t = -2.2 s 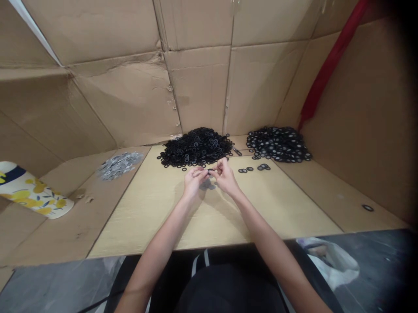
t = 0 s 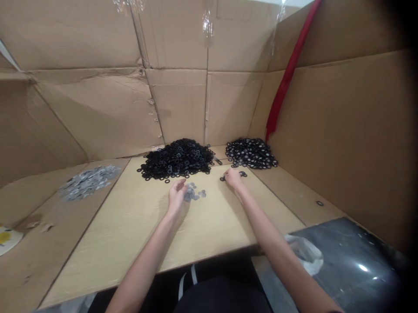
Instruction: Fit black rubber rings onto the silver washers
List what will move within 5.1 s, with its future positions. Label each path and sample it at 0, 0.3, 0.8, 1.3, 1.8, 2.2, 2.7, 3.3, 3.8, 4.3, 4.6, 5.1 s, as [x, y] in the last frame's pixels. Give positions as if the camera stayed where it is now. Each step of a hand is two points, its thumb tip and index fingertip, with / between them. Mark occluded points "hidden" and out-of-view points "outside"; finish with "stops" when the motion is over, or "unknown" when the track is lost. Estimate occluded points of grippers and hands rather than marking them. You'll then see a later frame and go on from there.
left hand: [188, 186]/[185, 180] [187, 186]/[185, 181] [188, 187]/[187, 183] [188, 188]/[187, 184] [189, 188]/[188, 184] [177, 181]/[178, 175] [177, 163]/[172, 158] [180, 162]/[174, 156] [179, 162]/[175, 157] [177, 163]/[174, 158] [176, 163]/[174, 158] [164, 163]/[165, 157]
right hand: [225, 174]/[224, 175] [218, 179]/[217, 178] [224, 180]/[225, 178] [233, 172]/[235, 171] [236, 175]/[238, 173] [237, 171]/[238, 172] [242, 143]/[246, 143] [241, 152]/[242, 154] [245, 175]/[240, 176] [250, 144]/[247, 142] [245, 146]/[242, 141] [197, 161]/[197, 158]

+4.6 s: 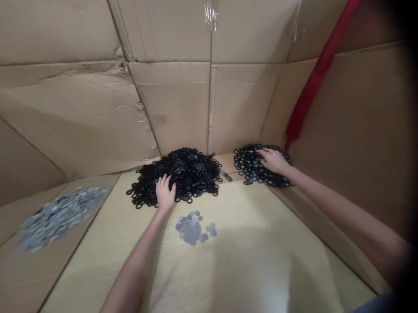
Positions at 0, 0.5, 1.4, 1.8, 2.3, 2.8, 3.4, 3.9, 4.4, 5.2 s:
stack of black rubber rings: hidden hidden hidden [162, 196] [181, 192] [171, 203] [159, 217] [151, 221] [150, 220] [157, 223]
left hand: [174, 183]/[171, 176] [157, 185]/[158, 178] [140, 196]/[143, 189] [163, 198]/[166, 190] [176, 189]/[180, 183] [183, 198]/[183, 197] [161, 208]/[158, 206] [152, 211]/[151, 207] [150, 210]/[151, 207] [158, 215]/[158, 209]
right hand: [261, 158]/[255, 151] [201, 183]/[200, 177] [194, 187]/[194, 175] [194, 187]/[192, 175] [184, 199]/[179, 182] [180, 210]/[177, 199] [185, 219]/[178, 210] [208, 184]/[205, 186] [201, 192]/[196, 190] [172, 203]/[167, 196]

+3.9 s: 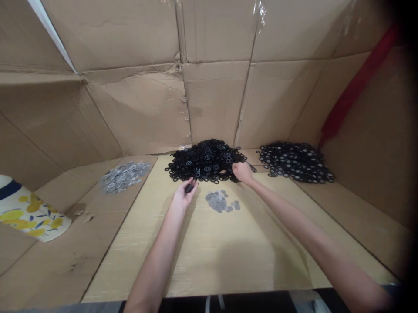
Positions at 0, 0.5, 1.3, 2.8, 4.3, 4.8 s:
stack of black rubber rings: [189, 188] [189, 187] [194, 190] [197, 191] [199, 193] [201, 193]
left hand: [191, 180]/[190, 177] [189, 180]/[191, 178] [194, 185]/[195, 180] [198, 185]/[196, 181] [203, 183]/[202, 181] [204, 186]/[204, 182]
right hand: [236, 168]/[232, 171] [228, 175]/[223, 174] [206, 178]/[202, 172] [234, 175]/[235, 166] [203, 189]/[207, 183] [207, 189]/[209, 185]

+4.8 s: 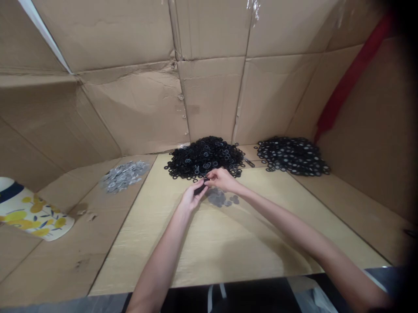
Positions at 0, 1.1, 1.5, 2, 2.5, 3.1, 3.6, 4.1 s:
stack of black rubber rings: [200, 189] [203, 189] [202, 191] [202, 188] [202, 186] [201, 183] [195, 184] [193, 178]
left hand: [203, 183]/[203, 179] [205, 186]/[205, 181] [205, 187]/[205, 180] [198, 182]/[202, 179] [199, 184]/[202, 180] [198, 192]/[196, 181] [194, 193]/[192, 181] [195, 189]/[197, 177]
right hand: [206, 185]/[208, 181] [209, 189]/[201, 183] [209, 190]/[200, 185] stops

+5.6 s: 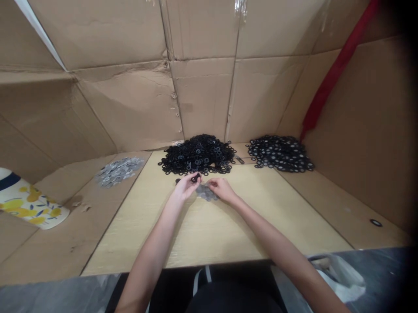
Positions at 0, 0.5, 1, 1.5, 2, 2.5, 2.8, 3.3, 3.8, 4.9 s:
stack of black rubber rings: [195, 178] [196, 189] [199, 187] [205, 191] [205, 198] stops
black rubber ring: hidden hidden hidden hidden hidden hidden [190, 173] [191, 173] [254, 168] [260, 173]
left hand: [197, 174]/[197, 172] [200, 181]/[200, 181] [202, 184]/[201, 178] [209, 187]/[210, 184] [211, 193]/[211, 190] stops
right hand: [208, 185]/[205, 185] [210, 180]/[212, 180] [211, 178]/[211, 178] [213, 178]/[212, 177] [204, 183]/[204, 186] [190, 179]/[184, 177] [192, 177]/[185, 174] [192, 176]/[186, 174] [253, 170]/[248, 169] [194, 178]/[186, 174]

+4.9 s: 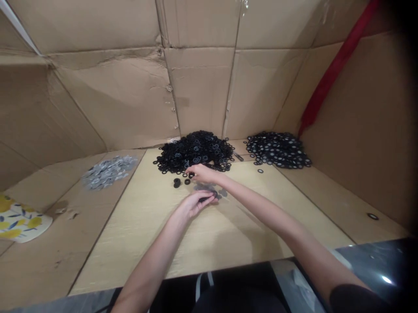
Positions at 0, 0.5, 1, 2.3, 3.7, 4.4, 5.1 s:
stack of black rubber rings: [204, 199] [203, 198] [198, 194] [197, 193] [200, 189] [201, 191] hidden
left hand: [210, 194]/[212, 191] [210, 193]/[210, 190] [204, 188]/[203, 186] [204, 186]/[203, 188] [214, 186]/[213, 188] [212, 185]/[212, 194] [218, 193]/[211, 199]
right hand: [193, 177]/[184, 174] [190, 181]/[181, 182] [196, 177]/[191, 173] [211, 188]/[211, 190] [211, 183]/[212, 186] [211, 185]/[211, 177] [211, 186]/[214, 179]

